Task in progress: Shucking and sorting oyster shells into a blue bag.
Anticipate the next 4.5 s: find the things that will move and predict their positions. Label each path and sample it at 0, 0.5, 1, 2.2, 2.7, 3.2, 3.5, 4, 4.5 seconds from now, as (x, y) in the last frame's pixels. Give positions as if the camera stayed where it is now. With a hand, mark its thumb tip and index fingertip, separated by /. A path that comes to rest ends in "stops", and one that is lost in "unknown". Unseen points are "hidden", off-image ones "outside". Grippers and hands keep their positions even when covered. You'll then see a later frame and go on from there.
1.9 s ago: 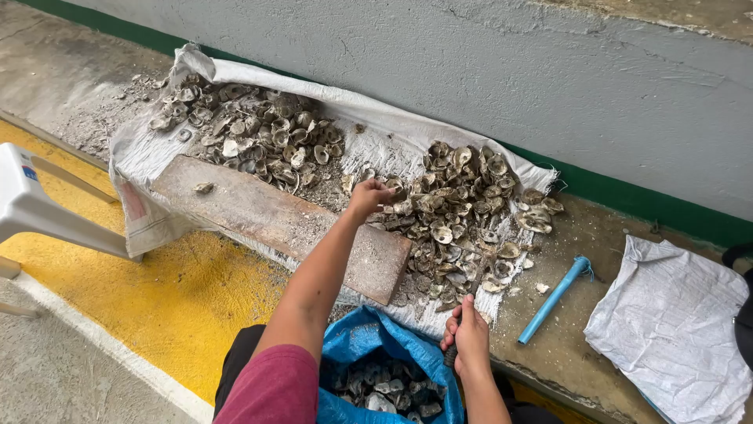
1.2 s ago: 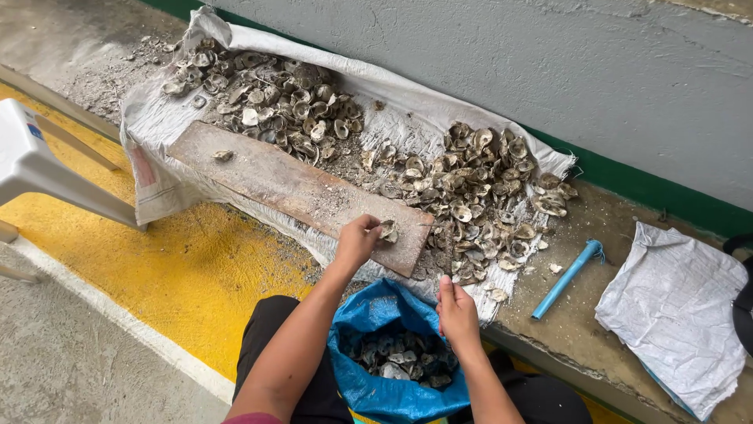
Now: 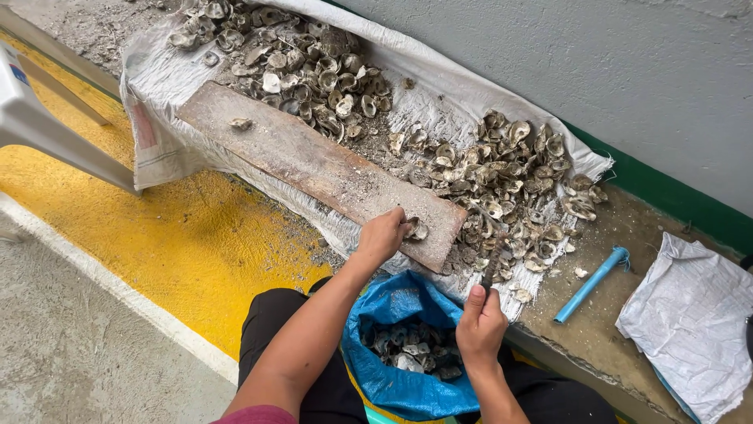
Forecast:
metal chipping pick with black handle: (488, 274) (462, 263) (448, 269) (467, 265) (459, 267) (445, 263) (444, 270) stops
left hand: (411, 226)/(400, 222) (413, 226)/(402, 221) (412, 223)/(404, 219) (411, 217)/(404, 216) (408, 218)/(403, 206) (406, 221)/(401, 221) stops
right hand: (477, 287)/(468, 301) (457, 282)/(458, 307) (445, 286)/(450, 309) (460, 278)/(460, 300) (453, 283)/(458, 309) (442, 283)/(450, 305) (440, 289)/(445, 307) stops

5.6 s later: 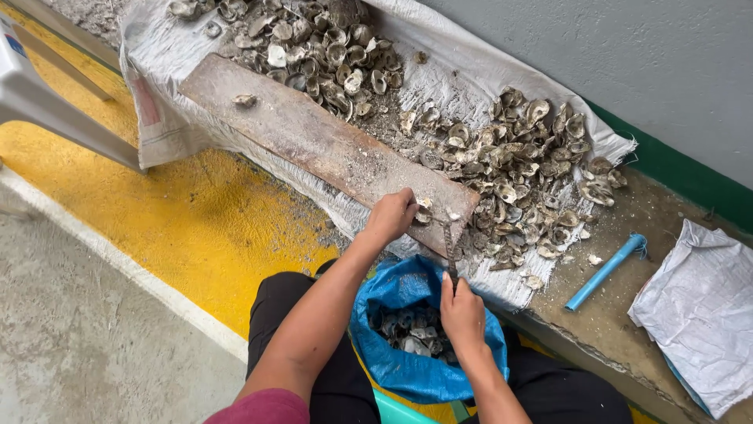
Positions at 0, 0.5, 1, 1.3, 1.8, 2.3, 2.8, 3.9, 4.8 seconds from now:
metal chipping pick with black handle: (451, 257) (454, 258) (454, 256) (477, 252) (486, 256) (466, 255) (494, 253) (492, 253) (558, 256)
round grey-white oyster shell: (422, 211) (424, 211) (425, 212) (425, 209) (425, 212) (429, 208) (432, 208) (432, 193) hidden
left hand: (417, 205)/(411, 205) (419, 206)/(413, 205) (419, 207)/(413, 205) (419, 204)/(412, 203) (420, 206)/(413, 206) (421, 207)/(414, 206) (431, 208)/(431, 203) (432, 201)/(427, 189) (465, 235)/(465, 227)
right hand: (446, 276)/(451, 292) (448, 277)/(454, 295) (449, 276)/(454, 296) (467, 270)/(467, 289) (472, 273)/(469, 289) (458, 272)/(461, 294) (483, 270)/(480, 294) (480, 268)/(479, 293) (545, 266)/(529, 292)

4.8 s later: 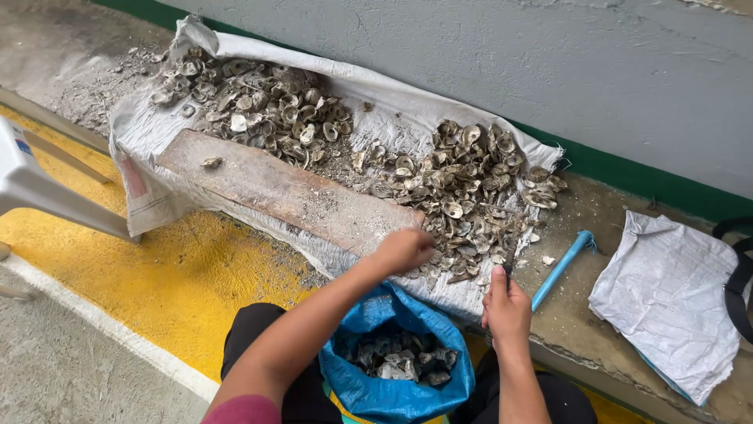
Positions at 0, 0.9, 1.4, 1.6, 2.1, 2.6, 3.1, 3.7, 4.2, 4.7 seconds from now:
metal chipping pick with black handle: (509, 257) (492, 247) (453, 262) (450, 263) (419, 254) (418, 256) (420, 256) (426, 251) (417, 259) (435, 254)
narrow greenish-grey oyster shell: hidden (421, 203) (370, 207) (372, 222) (386, 229) (390, 234) stops
left hand: (432, 252)/(432, 245) (408, 213)/(407, 214) (368, 211)/(362, 210) (382, 236)/(379, 236) (379, 245)/(379, 243) (389, 242)/(378, 240) (389, 233)/(378, 245) stops
right hand: (499, 268)/(490, 295) (482, 264)/(478, 294) (446, 272)/(451, 299) (443, 273)/(451, 301) (420, 274)/(433, 292) (417, 277)/(429, 294) (419, 276)/(430, 297) (423, 274)/(429, 292) (414, 279)/(425, 297) (429, 273)/(432, 294)

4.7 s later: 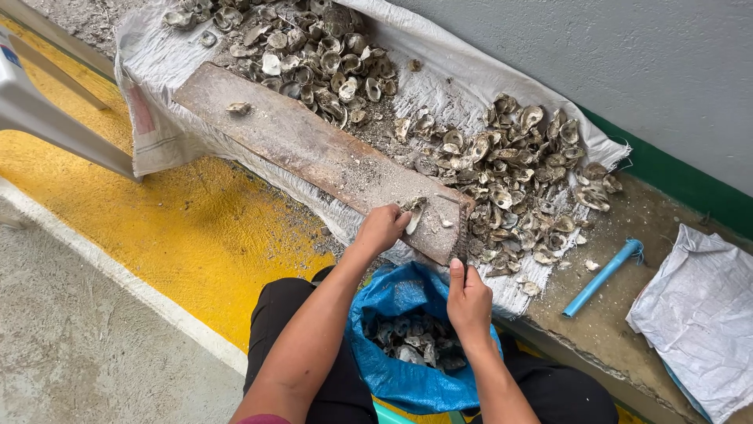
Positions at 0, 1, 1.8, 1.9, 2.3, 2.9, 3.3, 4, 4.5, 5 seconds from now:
metal chipping pick with black handle: (462, 241) (518, 237) (522, 233) (517, 232) (504, 238) (462, 242) (440, 245) (456, 240) (449, 247) (446, 248)
narrow greenish-grey oyster shell: (413, 213) (437, 346) hidden hidden hidden hidden hidden hidden hidden hidden
small pale oyster shell: hidden hidden (422, 137) (422, 139) (435, 156) (406, 212) (406, 205) (406, 209) (414, 220) (413, 216)
left hand: (410, 214)/(396, 223) (424, 354)/(425, 348) (438, 134)/(419, 131) (434, 139)/(417, 135) (432, 150)/(432, 152) (409, 208)/(384, 216) (402, 207)/(391, 210) (398, 212)/(401, 207) (402, 227)/(410, 226) (398, 217)/(405, 212)
right hand: (455, 262)/(453, 283) (509, 252)/(496, 281) (512, 252)/(500, 281) (508, 251)/(497, 281) (498, 254)/(487, 283) (458, 256)/(460, 280) (441, 265)/(449, 287) (453, 259)/(457, 283) (448, 266)/(456, 289) (445, 269)/(454, 289)

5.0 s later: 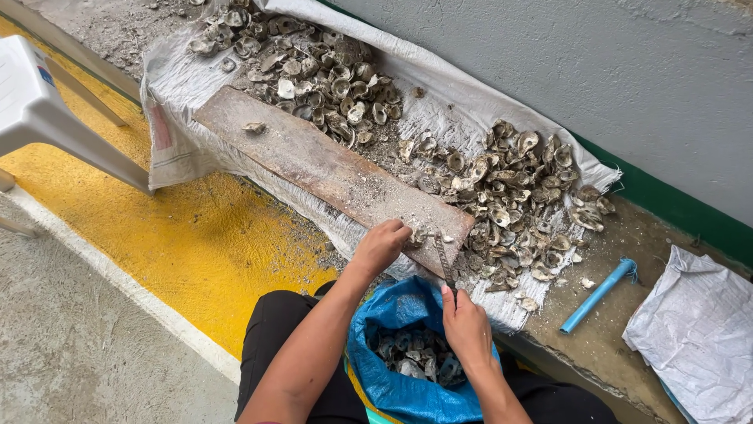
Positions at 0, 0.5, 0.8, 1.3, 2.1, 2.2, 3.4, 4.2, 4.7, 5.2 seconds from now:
metal chipping pick with black handle: (446, 267) (449, 268) (446, 267) (473, 268) (480, 267) (472, 270) (496, 281) (536, 269) (523, 271) (514, 273)
small pale oyster shell: (415, 236) (418, 236) (417, 235) (417, 235) (419, 228) (418, 229) (436, 356) hidden hidden hidden
knobbly oyster shell cluster: (427, 145) (427, 145) (427, 145) (427, 145) (427, 145) (427, 145) (427, 145) (427, 145) (428, 139) (441, 150)
left hand: (401, 236)/(407, 232) (415, 236)/(408, 249) (414, 234)/(402, 243) (416, 232)/(405, 241) (416, 231)/(404, 238) (415, 231)/(404, 238) (430, 362)/(426, 358) (412, 136)/(409, 127) (409, 146)/(424, 130) (426, 156)/(416, 152)
right hand: (445, 288)/(453, 308) (447, 288)/(453, 310) (444, 287)/(452, 307) (463, 284)/(465, 298) (477, 280)/(469, 305) (470, 285)/(465, 311) (499, 270)/(487, 293) (535, 274)/(518, 296) (523, 277)/(507, 298) (514, 279)/(499, 301)

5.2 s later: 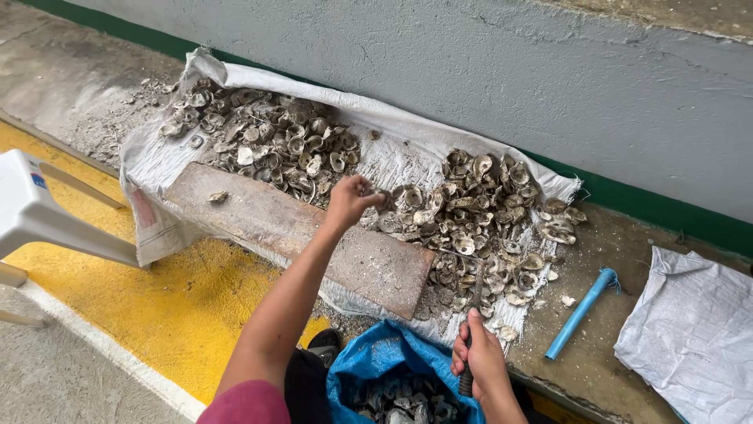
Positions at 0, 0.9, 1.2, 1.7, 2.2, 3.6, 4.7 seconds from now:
metal chipping pick with black handle: (475, 304) (440, 298) (438, 299) (432, 307) (437, 307) (443, 305) (448, 302)
knobbly oyster shell cluster: (376, 197) (379, 261) (379, 274) (387, 288) (392, 290) (379, 264) (389, 271)
left hand: (381, 198)/(371, 196) (376, 272)/(374, 269) (377, 294)/(379, 292) (398, 301)/(375, 294) (399, 308)/(387, 272) (386, 282)/(378, 262) (388, 284)/(386, 265)
right hand: (477, 310)/(465, 336) (440, 316)/(441, 347) (434, 317)/(443, 343) (428, 322)/(439, 348) (435, 324)/(447, 348) (441, 322)/(450, 349) (445, 320)/(450, 350)

